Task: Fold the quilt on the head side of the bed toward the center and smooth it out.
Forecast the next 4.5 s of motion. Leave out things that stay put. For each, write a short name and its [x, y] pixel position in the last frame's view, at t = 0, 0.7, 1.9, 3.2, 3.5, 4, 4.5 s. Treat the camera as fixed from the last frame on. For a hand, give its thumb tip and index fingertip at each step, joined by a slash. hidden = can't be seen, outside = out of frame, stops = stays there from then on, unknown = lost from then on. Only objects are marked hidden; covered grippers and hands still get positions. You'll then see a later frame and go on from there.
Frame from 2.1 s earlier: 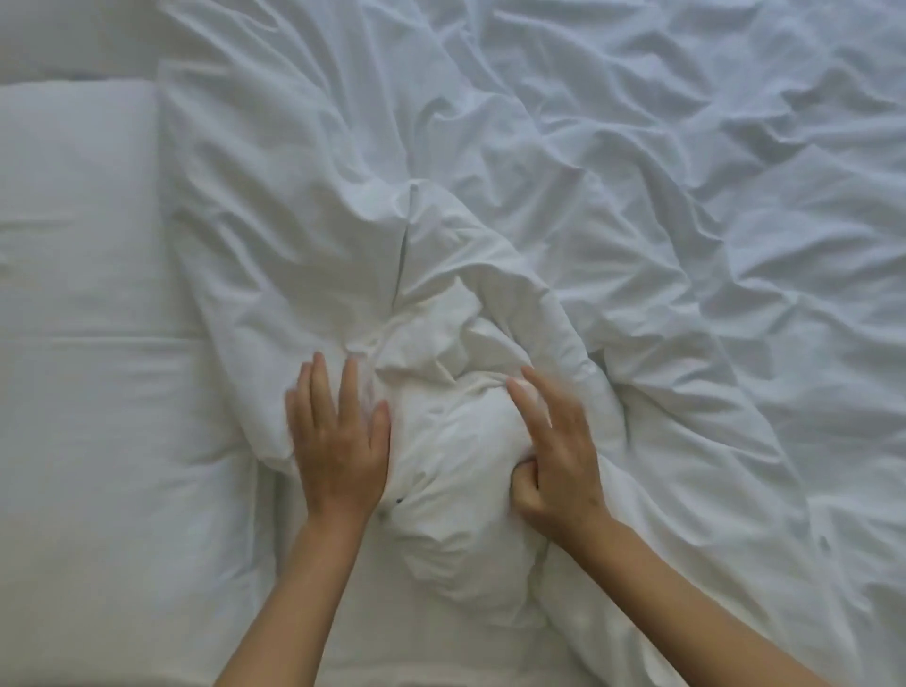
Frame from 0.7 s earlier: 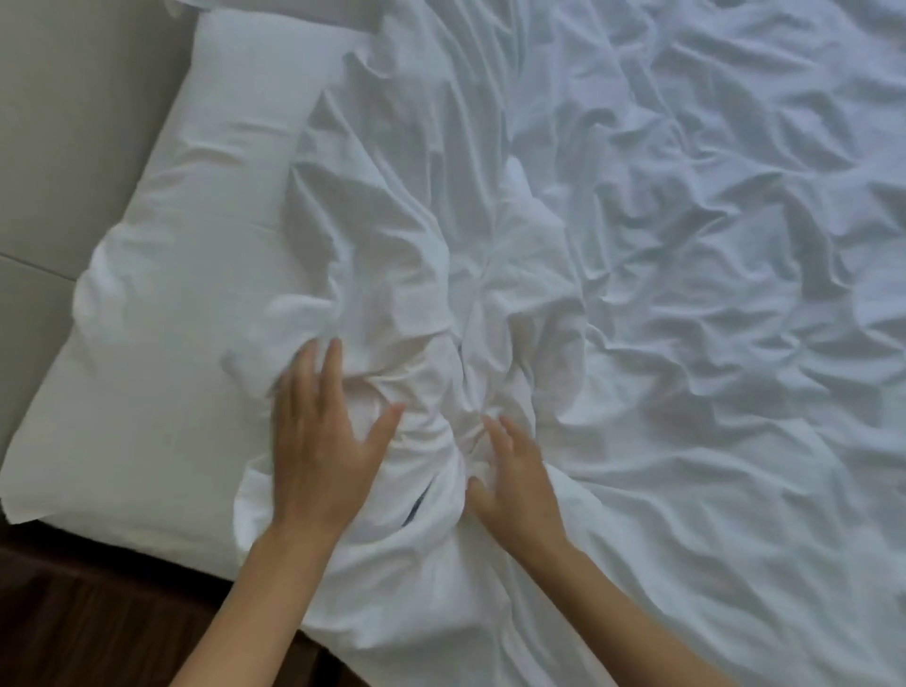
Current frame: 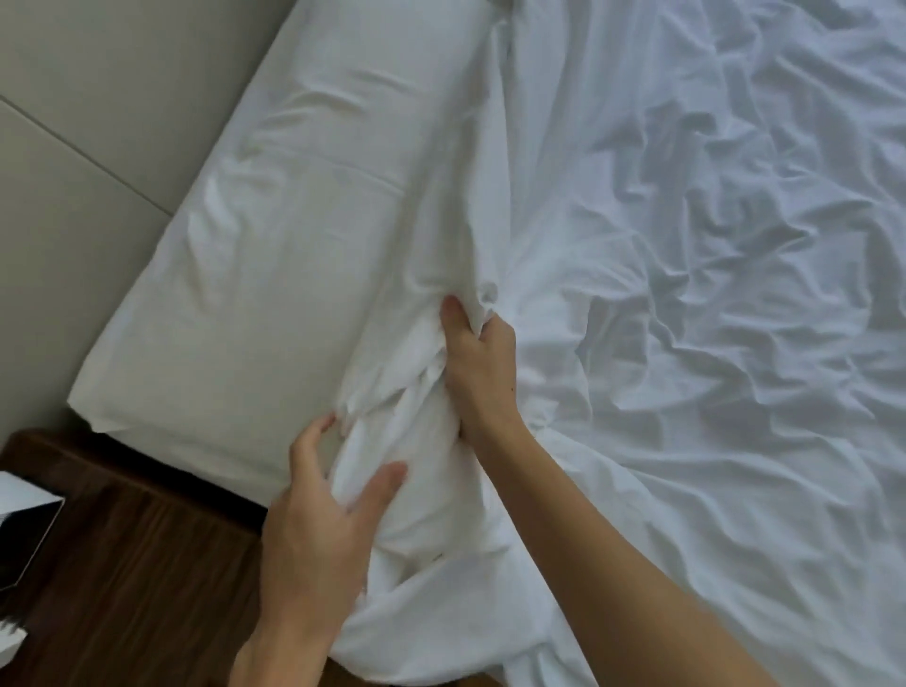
white quilt: [651, 312] [547, 318] [542, 389] [718, 449] [811, 490] [797, 423] [825, 248]
left hand: [414, 465]/[342, 407] [301, 449]/[174, 425] [291, 447]/[243, 400] [765, 533]/[730, 484] outside outside outside
right hand: [447, 299]/[441, 329] [446, 519]/[468, 457] outside/[495, 623] outside outside outside outside

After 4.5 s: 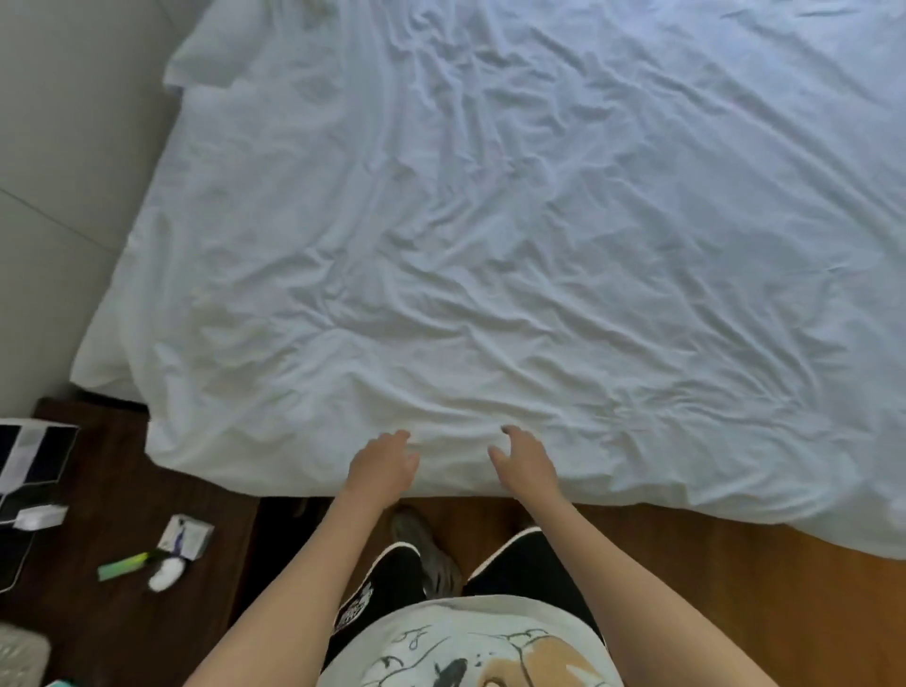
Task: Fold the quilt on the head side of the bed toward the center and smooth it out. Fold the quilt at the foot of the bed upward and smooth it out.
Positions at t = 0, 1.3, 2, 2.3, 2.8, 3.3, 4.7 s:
white quilt: [524, 227] [524, 227] [442, 85] [455, 116] [442, 124] [424, 170] [604, 229]
left hand: [416, 448]/[407, 427] [161, 260]/[150, 241] [253, 138]/[212, 117] [272, 139]/[255, 145] [201, 188]/[190, 192] [220, 254]/[208, 275] [405, 333]/[383, 331]
right hand: [492, 442]/[503, 422] [261, 219]/[277, 206] [276, 66]/[320, 42] [302, 85]/[317, 63] [229, 133]/[239, 117] [210, 216]/[216, 195] [405, 281]/[408, 275]

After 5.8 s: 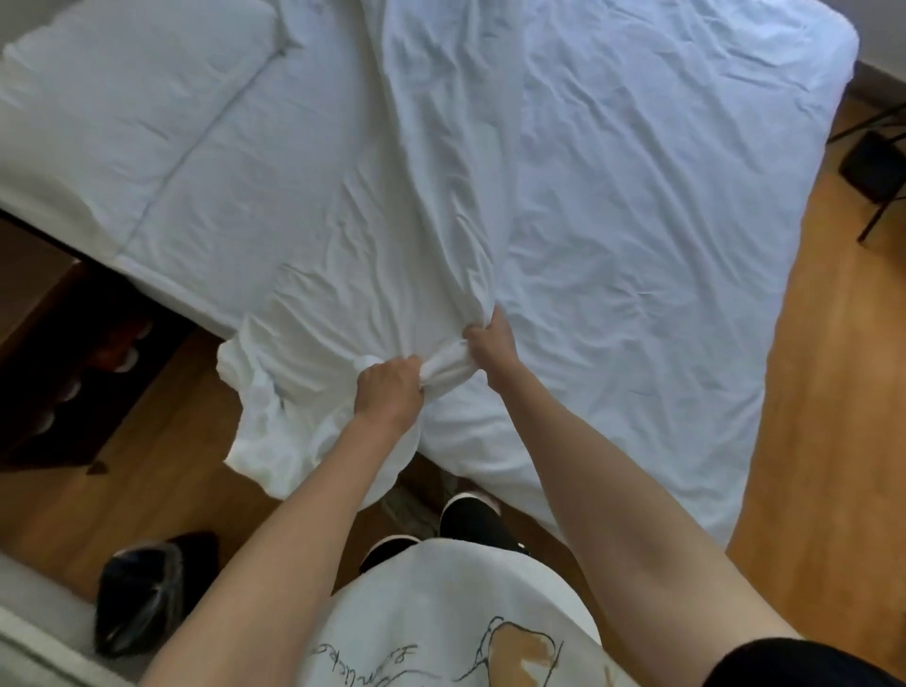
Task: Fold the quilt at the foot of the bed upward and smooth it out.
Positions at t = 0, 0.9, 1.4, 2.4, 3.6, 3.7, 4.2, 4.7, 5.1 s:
white quilt: [566, 198] [763, 290] [791, 344] [809, 270] [607, 349] [607, 349] [607, 349] [493, 384] [483, 388]
left hand: [414, 377]/[415, 375] [767, 515]/[762, 512] [844, 562]/[836, 550] [888, 632]/[845, 610] [442, 654]/[430, 627] [416, 598]/[408, 574] [369, 376]/[371, 360] [387, 368]/[394, 350] [372, 374]/[370, 374]
right hand: [470, 334]/[473, 314] [780, 441]/[769, 419] [842, 476]/[828, 455] [879, 518]/[845, 495] [550, 542]/[543, 515] [519, 505]/[516, 481] [406, 390]/[427, 370] [397, 392]/[414, 386] [374, 411]/[382, 410]

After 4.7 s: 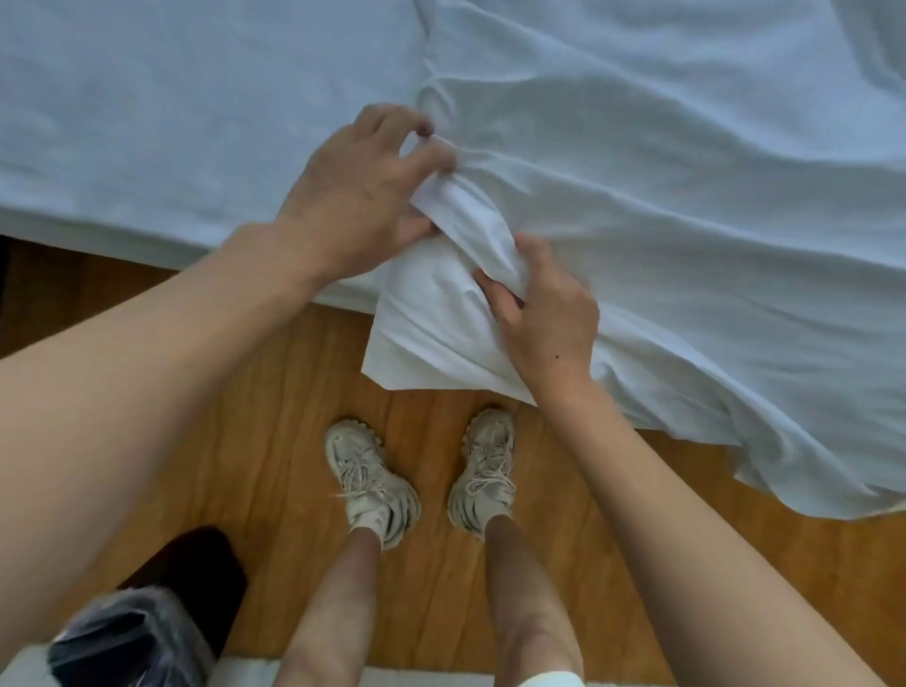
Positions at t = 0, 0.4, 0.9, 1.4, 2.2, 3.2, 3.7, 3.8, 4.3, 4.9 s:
white quilt: [665, 198] [682, 208] [677, 204] [649, 153] [692, 125] [681, 152] [665, 209] [665, 217] [636, 265] [635, 298]
left hand: [441, 211]/[439, 159] [417, 233]/[408, 235] [390, 313]/[397, 271] [405, 242]/[413, 225] [524, 177]/[468, 219] [384, 401]/[345, 409] [356, 377]/[376, 365] [348, 386]/[358, 396] [355, 449]/[355, 483] [383, 410]/[381, 433]
right hand: [478, 266]/[510, 244] [452, 331]/[464, 321] [428, 366]/[440, 371] [392, 118]/[404, 127] outside/[488, 71] [427, 78]/[440, 62] [477, 274]/[485, 240] [478, 280]/[484, 248] [440, 445]/[434, 441] [484, 477]/[464, 495]

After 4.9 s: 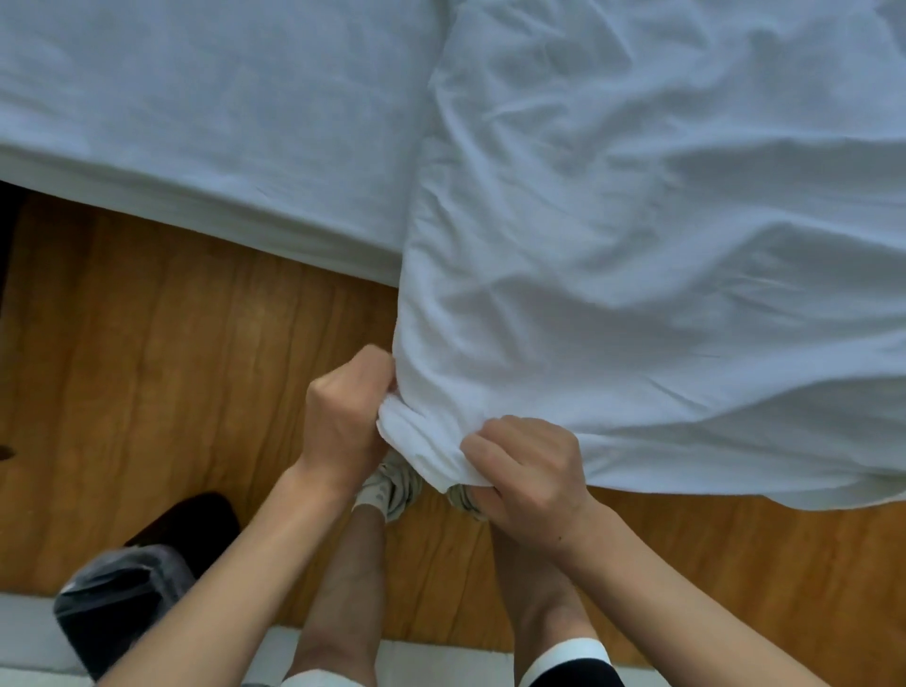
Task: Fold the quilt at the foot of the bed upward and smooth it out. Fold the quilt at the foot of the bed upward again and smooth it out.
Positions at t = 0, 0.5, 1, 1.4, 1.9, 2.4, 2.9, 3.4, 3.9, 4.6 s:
white quilt: [665, 241] [680, 205] outside outside outside outside outside outside stops
left hand: [395, 369]/[392, 390] [360, 458]/[351, 426] [628, 299]/[649, 245] outside/[881, 233] outside [852, 206]/[853, 153] [874, 220]/[884, 152] outside outside outside
right hand: [495, 436]/[476, 449] [494, 453]/[468, 441] [781, 285]/[821, 229] outside outside outside outside outside outside outside

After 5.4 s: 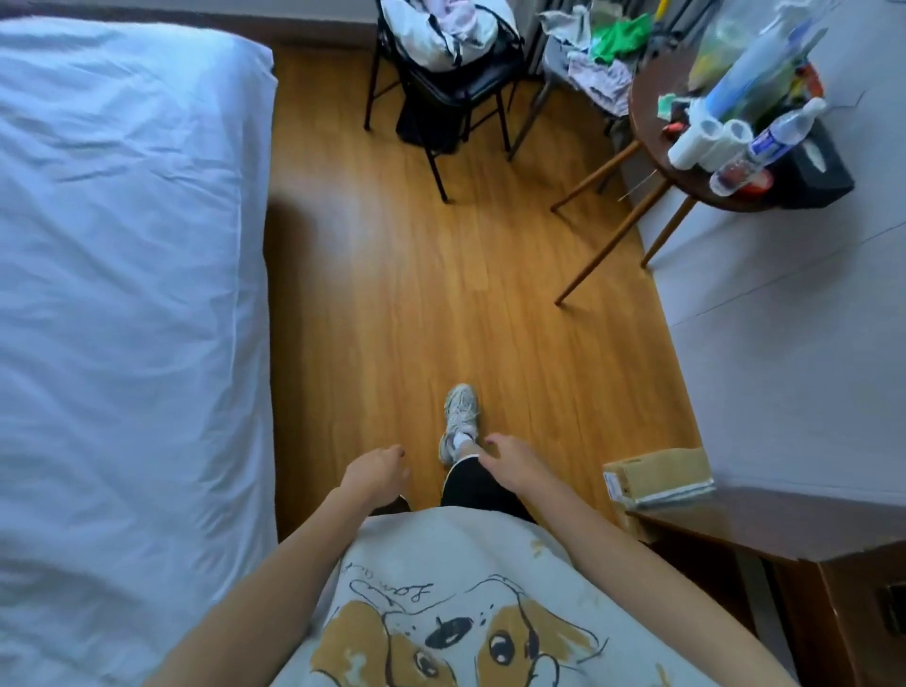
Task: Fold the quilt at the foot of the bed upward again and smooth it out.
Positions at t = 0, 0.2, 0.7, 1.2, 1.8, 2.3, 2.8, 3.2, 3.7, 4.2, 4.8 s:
white quilt: [127, 312] [127, 312] [127, 312] [127, 312] [127, 312] [127, 312] [127, 312] [127, 312] [127, 312] [127, 312] outside
left hand: [408, 464]/[403, 448] [392, 367]/[386, 359] [382, 171]/[377, 176] outside outside outside outside outside outside outside outside
right hand: [481, 453]/[485, 446] [475, 339]/[477, 339] [438, 146]/[440, 152] outside outside outside outside outside outside outside outside

